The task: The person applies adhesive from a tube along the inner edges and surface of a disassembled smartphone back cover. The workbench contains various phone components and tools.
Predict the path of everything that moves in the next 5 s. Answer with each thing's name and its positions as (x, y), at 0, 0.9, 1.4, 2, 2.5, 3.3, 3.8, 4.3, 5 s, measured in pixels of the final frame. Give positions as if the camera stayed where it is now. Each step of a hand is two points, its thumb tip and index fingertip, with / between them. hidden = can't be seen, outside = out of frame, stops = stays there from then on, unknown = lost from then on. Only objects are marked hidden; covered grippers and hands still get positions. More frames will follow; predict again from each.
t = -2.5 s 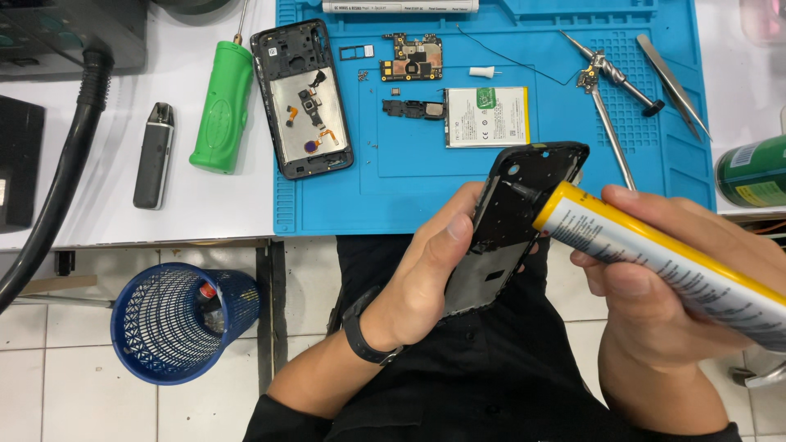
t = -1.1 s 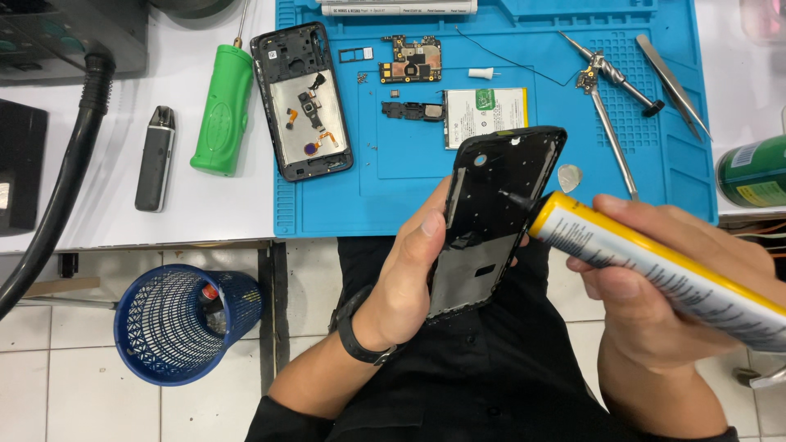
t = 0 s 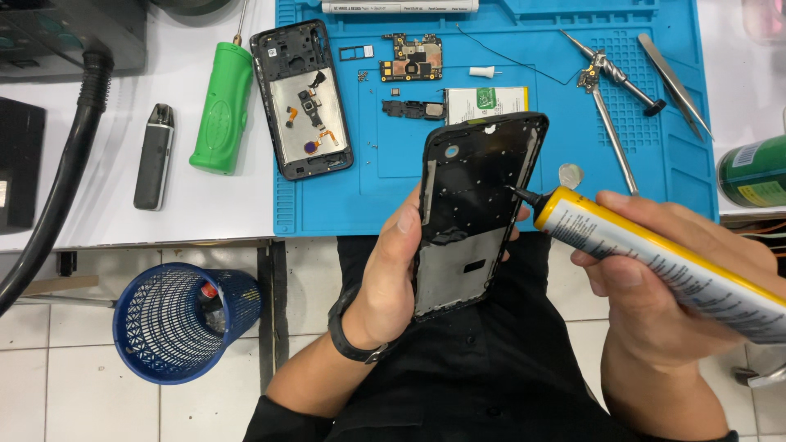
black and silver phone frame: (473, 215) (471, 211) (471, 210) (461, 209) (448, 203) (448, 199) (448, 198) (436, 196) (427, 191)
yellow and white glue tube: (669, 270) (618, 304) (612, 306) (636, 290) (646, 277) (579, 309) (582, 304) (607, 283) (612, 281)
left hand: (414, 217)/(490, 187) (410, 213)/(488, 185) (410, 215)/(487, 188) (399, 210)/(481, 181) (389, 205)/(481, 179) (389, 203)/(473, 177) (389, 201)/(474, 175) (376, 203)/(468, 174) (365, 198)/(459, 170)
right hand: (614, 259)/(622, 197) (542, 298)/(556, 233) (532, 294)/(542, 238) (558, 277)/(574, 224) (572, 268)/(587, 217) (509, 304)/(518, 250) (513, 295)/(520, 248) (542, 275)/(559, 228) (547, 274)/(560, 222)

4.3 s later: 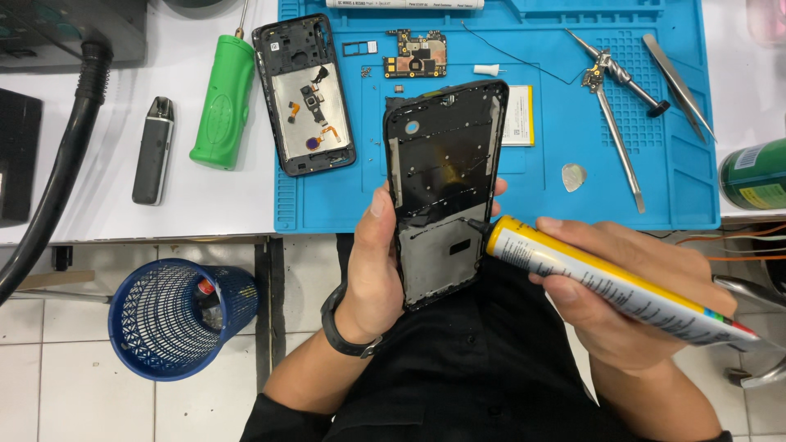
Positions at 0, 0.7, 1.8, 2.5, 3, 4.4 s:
black and silver phone frame: (442, 194) (433, 189) (429, 186) (418, 182) (408, 178) (405, 175)
yellow and white glue tube: (614, 284) (619, 282) (564, 311) (605, 284) (589, 289) (542, 316)
left hand: (382, 200)/(474, 172) (371, 195)/(465, 167) (368, 193)/(467, 172) (355, 190)/(459, 164) (346, 186)/(449, 160) (344, 184)/(443, 154)
right hand: (549, 275)/(565, 228) (554, 274)/(567, 221) (501, 306)/(509, 255) (538, 273)/(549, 235) (529, 278)/(538, 246) (484, 313)/(486, 264)

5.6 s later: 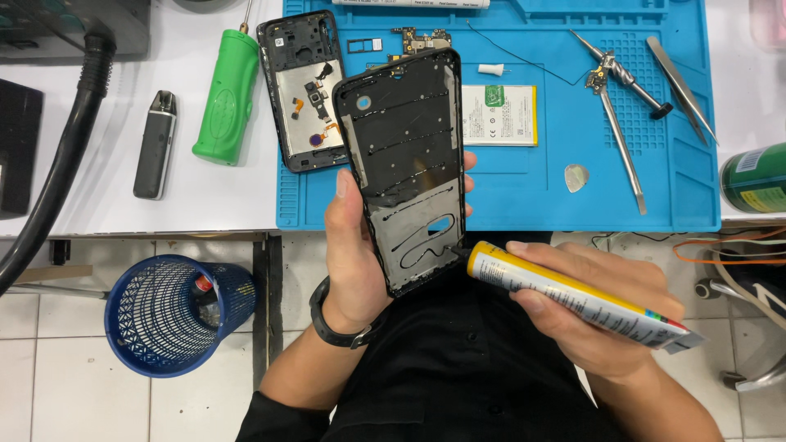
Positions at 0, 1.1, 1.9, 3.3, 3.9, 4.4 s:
black and silver phone frame: (408, 173) (406, 171) (407, 170) (432, 180) (434, 183) (414, 175)
yellow and white glue tube: (580, 298) (576, 296) (547, 312) (542, 314) (571, 301) (569, 300)
left hand: (344, 181)/(446, 151) (341, 181)/(443, 150) (343, 177)/(444, 149) (376, 186)/(454, 155) (377, 190)/(456, 155) (350, 183)/(454, 155)
right hand: (521, 295)/(531, 249) (515, 291)/(526, 250) (492, 306)/(497, 261) (484, 309)/(488, 261) (509, 289)/(518, 249) (508, 293)/(518, 253)

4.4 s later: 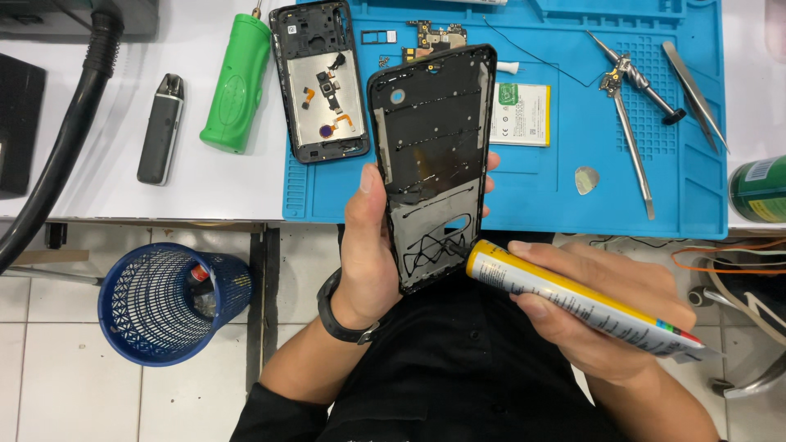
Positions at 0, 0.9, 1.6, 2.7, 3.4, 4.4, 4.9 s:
black and silver phone frame: (434, 169) (475, 186) (462, 181) (459, 180) (471, 186) (476, 189) (481, 193)
yellow and white glue tube: (585, 302) (602, 297) (611, 303) (649, 274) (658, 266) (651, 270) (671, 247)
left hand: (370, 175)/(474, 151) (419, 190)/(486, 157) (406, 183)/(483, 157) (404, 186)/(476, 154) (413, 189)/(481, 154) (420, 190)/(487, 145) (427, 194)/(497, 154)
right hand: (522, 294)/(533, 253) (534, 280)/(549, 236) (547, 294)/(555, 244) (574, 260)/(590, 214) (590, 261)/(607, 207) (581, 264)/(694, 234) (617, 230)/(625, 179)

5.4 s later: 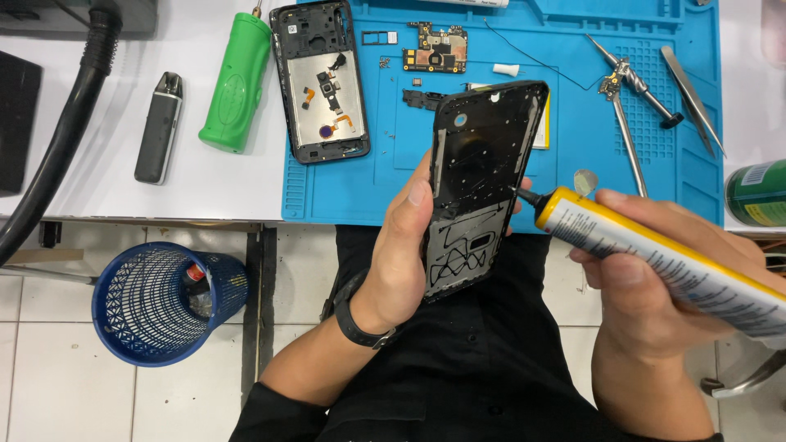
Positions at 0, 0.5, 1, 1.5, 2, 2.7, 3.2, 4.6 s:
black and silver phone frame: (478, 193) (495, 202) (496, 202) (488, 200) (473, 190) (495, 204) (508, 217) (465, 180)
yellow and white glue tube: (669, 266) (663, 265) (671, 245) (683, 217) (709, 196) (717, 222) (686, 219) outside
left hand: (423, 193)/(493, 154) (451, 194)/(507, 157) (447, 198)/(510, 175) (442, 198)/(503, 157) (414, 181)/(494, 160) (444, 182)/(521, 172) (463, 205)/(529, 183) (408, 151)/(502, 143)
right hand: (619, 254)/(618, 202) (596, 258)/(607, 194) (618, 231)/(624, 170) (653, 211)/(656, 154) (734, 222)/(708, 165) (734, 236)/(710, 186) (653, 210)/(656, 160) outside

